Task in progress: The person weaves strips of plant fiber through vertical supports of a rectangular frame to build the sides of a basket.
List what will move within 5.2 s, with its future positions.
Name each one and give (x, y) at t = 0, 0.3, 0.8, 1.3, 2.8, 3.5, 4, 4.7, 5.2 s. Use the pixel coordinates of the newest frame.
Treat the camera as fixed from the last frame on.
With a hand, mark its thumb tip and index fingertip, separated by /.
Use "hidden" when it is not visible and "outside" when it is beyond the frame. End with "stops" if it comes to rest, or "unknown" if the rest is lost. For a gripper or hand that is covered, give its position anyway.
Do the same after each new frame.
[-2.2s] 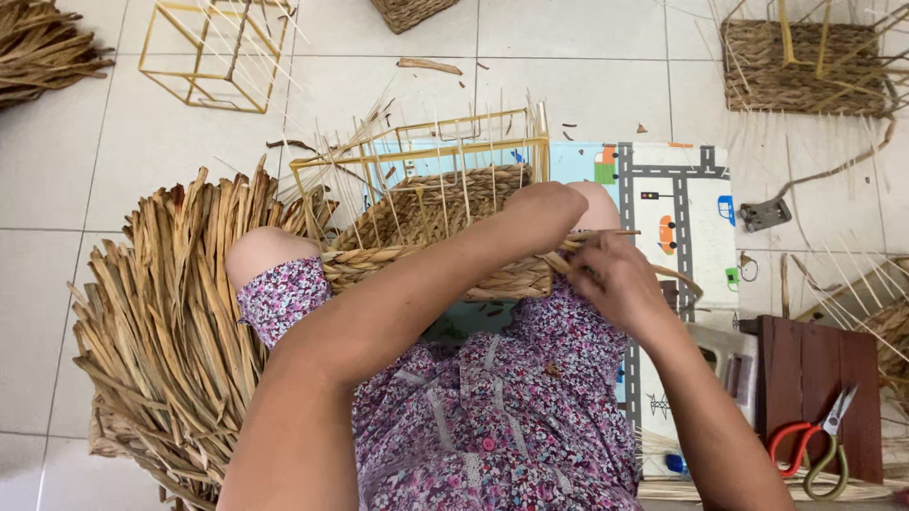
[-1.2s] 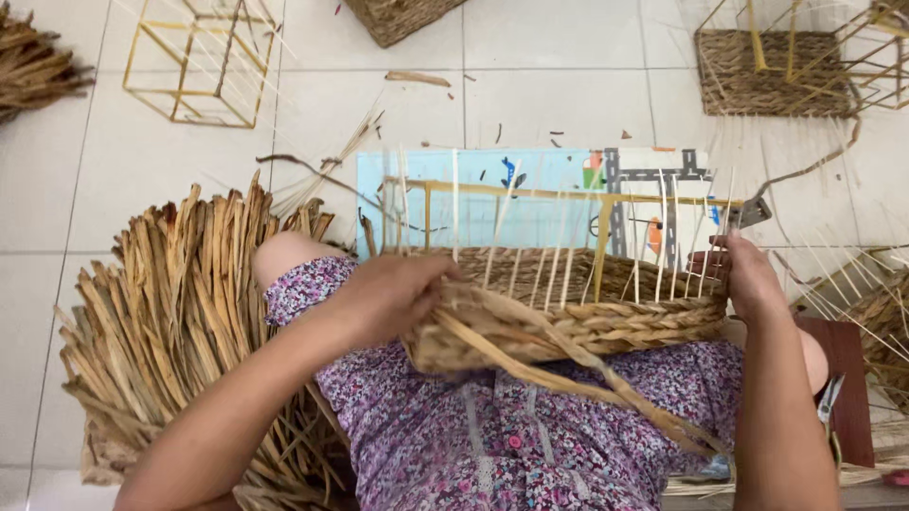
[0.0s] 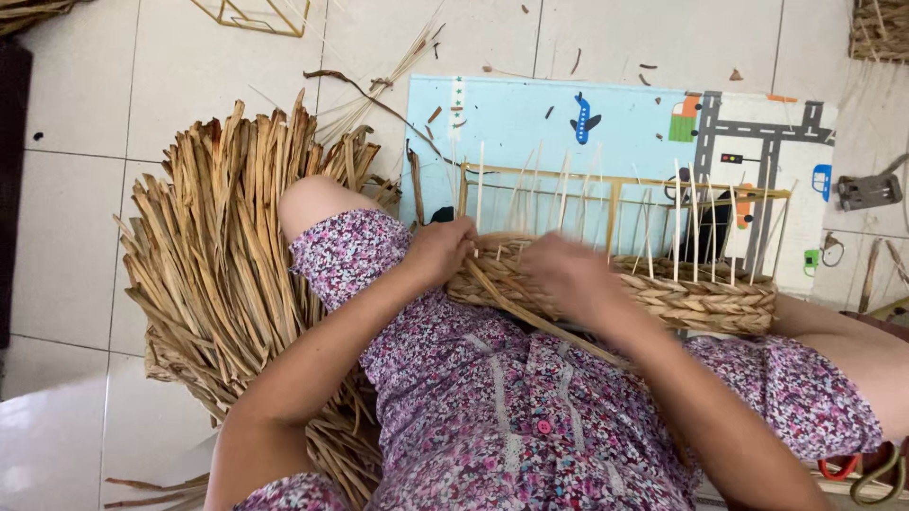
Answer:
long tan fiber strip: (533, 317) (519, 313) (530, 313) (493, 292) (692, 336) (574, 297) (693, 155) (689, 223) (681, 288)
long tan fiber strip: (511, 238) (554, 232) hidden hidden hidden hidden (581, 327) (580, 330) (624, 310)
left hand: (472, 244)/(470, 243) (471, 253)/(470, 245) (484, 251)/(484, 247) (482, 245)/(486, 241) (498, 245)/(486, 250) (506, 250)/(507, 249) (508, 247)/(503, 245) (521, 247)/(524, 240) (524, 257)/(521, 254)
right hand: (553, 263)/(546, 250) (488, 218)/(482, 224) (535, 258)/(537, 237) (508, 295)/(515, 281) (527, 259)/(531, 257) (533, 234)/(528, 220) (666, 219)/(642, 181) (551, 289)/(566, 262) (541, 273)/(538, 266)

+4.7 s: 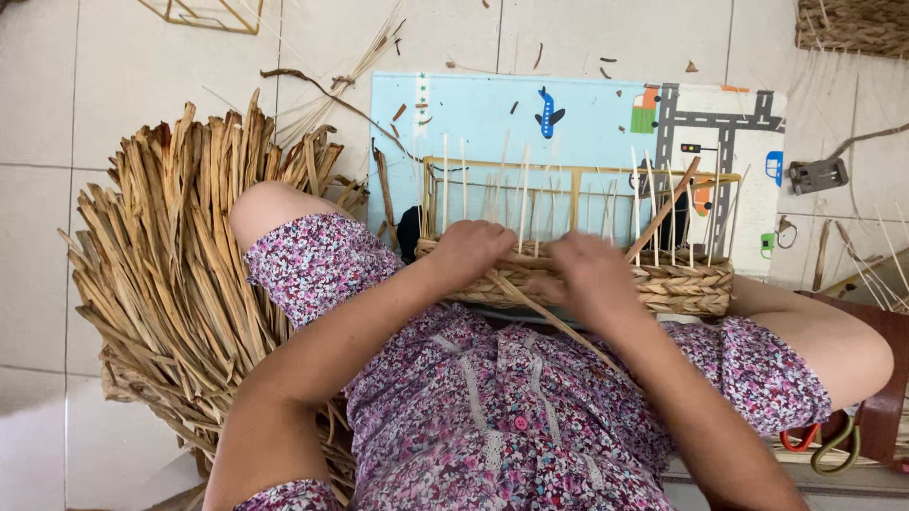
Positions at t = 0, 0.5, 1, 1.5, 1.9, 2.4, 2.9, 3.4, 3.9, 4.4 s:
partly woven rectangular basket on a yellow frame: (575, 248) (573, 250) (576, 249) (575, 249) (577, 254) (570, 253) (574, 247) (552, 249) stops
long tan fiber strip: (658, 217) (654, 280) (654, 280) (654, 280) (654, 280) (654, 280) (654, 280) hidden hidden hidden
long tan fiber strip: (561, 326) (602, 304) (603, 283) (606, 326) (638, 307) (643, 316) (632, 297) (622, 310) (612, 325) (513, 170)
right hand: (530, 288)/(544, 261) (520, 273)/(517, 266) (523, 224)/(518, 243) (518, 270)/(537, 230) (563, 250)/(564, 222) (587, 245)/(592, 221) (524, 258)/(534, 255) (512, 286)/(520, 286) (532, 218)/(517, 226) (552, 266)/(552, 238)

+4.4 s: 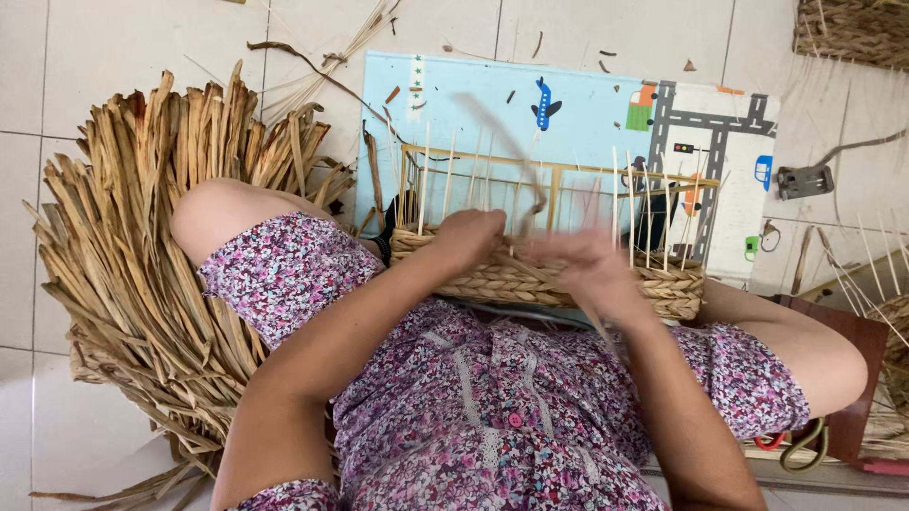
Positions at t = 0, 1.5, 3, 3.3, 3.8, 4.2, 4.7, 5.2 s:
long tan fiber strip: (518, 156) (644, 268) (636, 209) (653, 239) (683, 290) (708, 334) (689, 325) (550, 196)
left hand: (500, 237)/(495, 241) (522, 248)/(515, 254) (532, 259)/(530, 260) (532, 252)/(529, 254) (537, 252)/(525, 260) (544, 254)/(539, 251) (545, 253)/(538, 256) (534, 248)/(531, 247)
right hand: (555, 258)/(557, 229) (523, 233)/(522, 231) (546, 247)/(540, 243) (547, 277)/(557, 235) (574, 275)/(585, 278) (582, 246)/(584, 247) (555, 265)/(561, 267) (544, 210)/(556, 205)

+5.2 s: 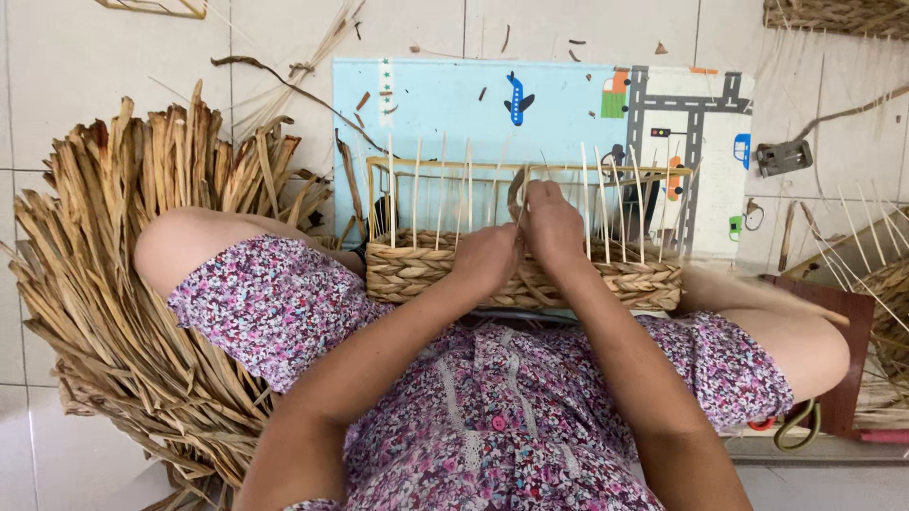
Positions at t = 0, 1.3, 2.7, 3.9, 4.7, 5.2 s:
partly woven rectangular basket on a yellow frame: (525, 241) (519, 239) (503, 238) (519, 225) (489, 231) (489, 231)
long tan fiber strip: (523, 192) (529, 192) (574, 192) hidden hidden hidden
wide tan fiber strip: hidden hidden hidden hidden (298, 165) (575, 198)
left hand: (511, 244)/(508, 244) (526, 248)/(514, 256) (515, 246)/(514, 246) (119, 154)/(122, 150) (359, 236)/(353, 219) (344, 170)/(348, 169)
right hand: (518, 206)/(529, 200) (616, 260)/(631, 229) (526, 245)/(526, 246) (586, 243)/(618, 219) (409, 287)/(398, 260) (697, 206)/(687, 207)

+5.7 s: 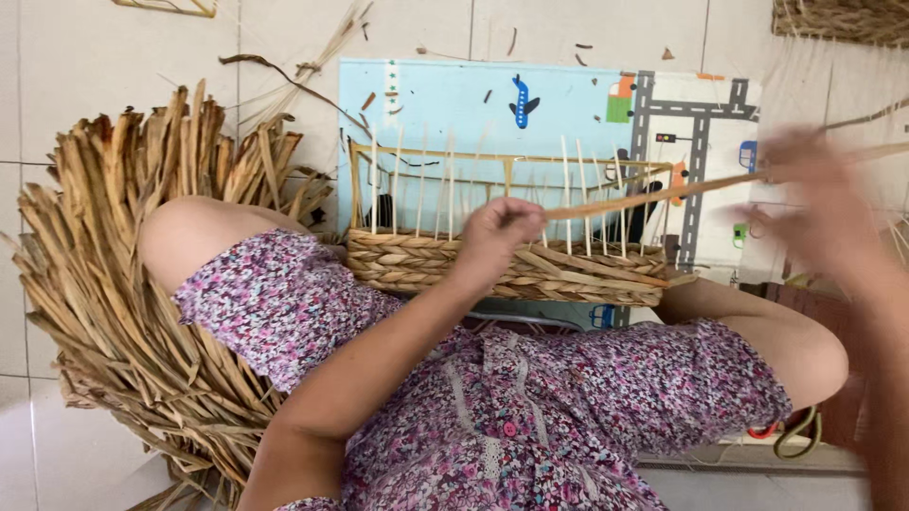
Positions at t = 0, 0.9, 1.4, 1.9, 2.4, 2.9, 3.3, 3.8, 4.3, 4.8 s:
wide tan fiber strip: (682, 192) (686, 280) (706, 269) (622, 215) (635, 168) (655, 288) (653, 268) (665, 256) (685, 257) (668, 286)
left hand: (536, 217)/(536, 210) (531, 265)/(525, 267) (534, 236)/(541, 226) (547, 254)/(543, 257) (550, 250)/(545, 251) (554, 253)/(546, 254) (563, 270)/(565, 259) (568, 264)/(569, 261) (576, 256)/(569, 260) (568, 253)/(556, 257)
right hand: (724, 205)/(742, 169) (559, 259)/(561, 256) (565, 264)/(567, 256) (639, 233)/(646, 233) (592, 241)/(576, 259) (606, 278)/(610, 270) (617, 273)/(615, 267) (583, 260)/(576, 245) (615, 267)/(603, 259) (625, 279)/(634, 289)

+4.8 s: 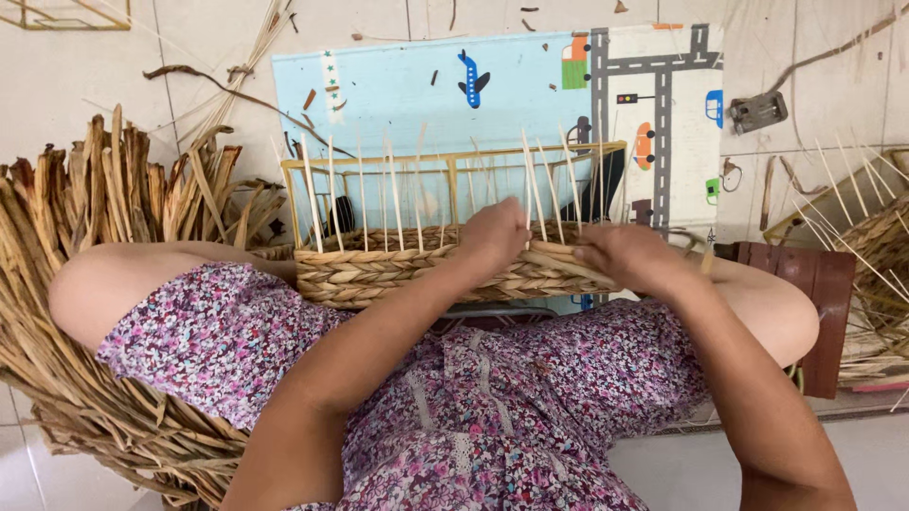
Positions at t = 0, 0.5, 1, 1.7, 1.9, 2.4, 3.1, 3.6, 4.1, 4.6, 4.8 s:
wide tan fiber strip: (625, 255) (637, 225) (633, 248) (594, 185) (628, 180) (707, 260) (671, 250) (677, 209) (599, 155) (614, 254) (616, 252)
left hand: (525, 236)/(513, 241) (541, 245)/(547, 242) (538, 248)/(533, 248) (542, 237)/(541, 237) (537, 244)/(543, 242) (547, 236)/(537, 242) (548, 209)/(566, 185) (567, 238)/(558, 242) (553, 223)/(551, 227) (562, 232)/(559, 239) (555, 225)/(558, 220)
right hand: (582, 255)/(593, 263) (608, 225)/(606, 220) (547, 239)/(538, 229) (621, 223)/(616, 201) (577, 248)/(568, 225) (580, 251)/(584, 242) (588, 282)/(595, 263) (746, 211)/(766, 206) (582, 206)/(573, 230) (604, 250)/(607, 241) (613, 252)/(618, 239)

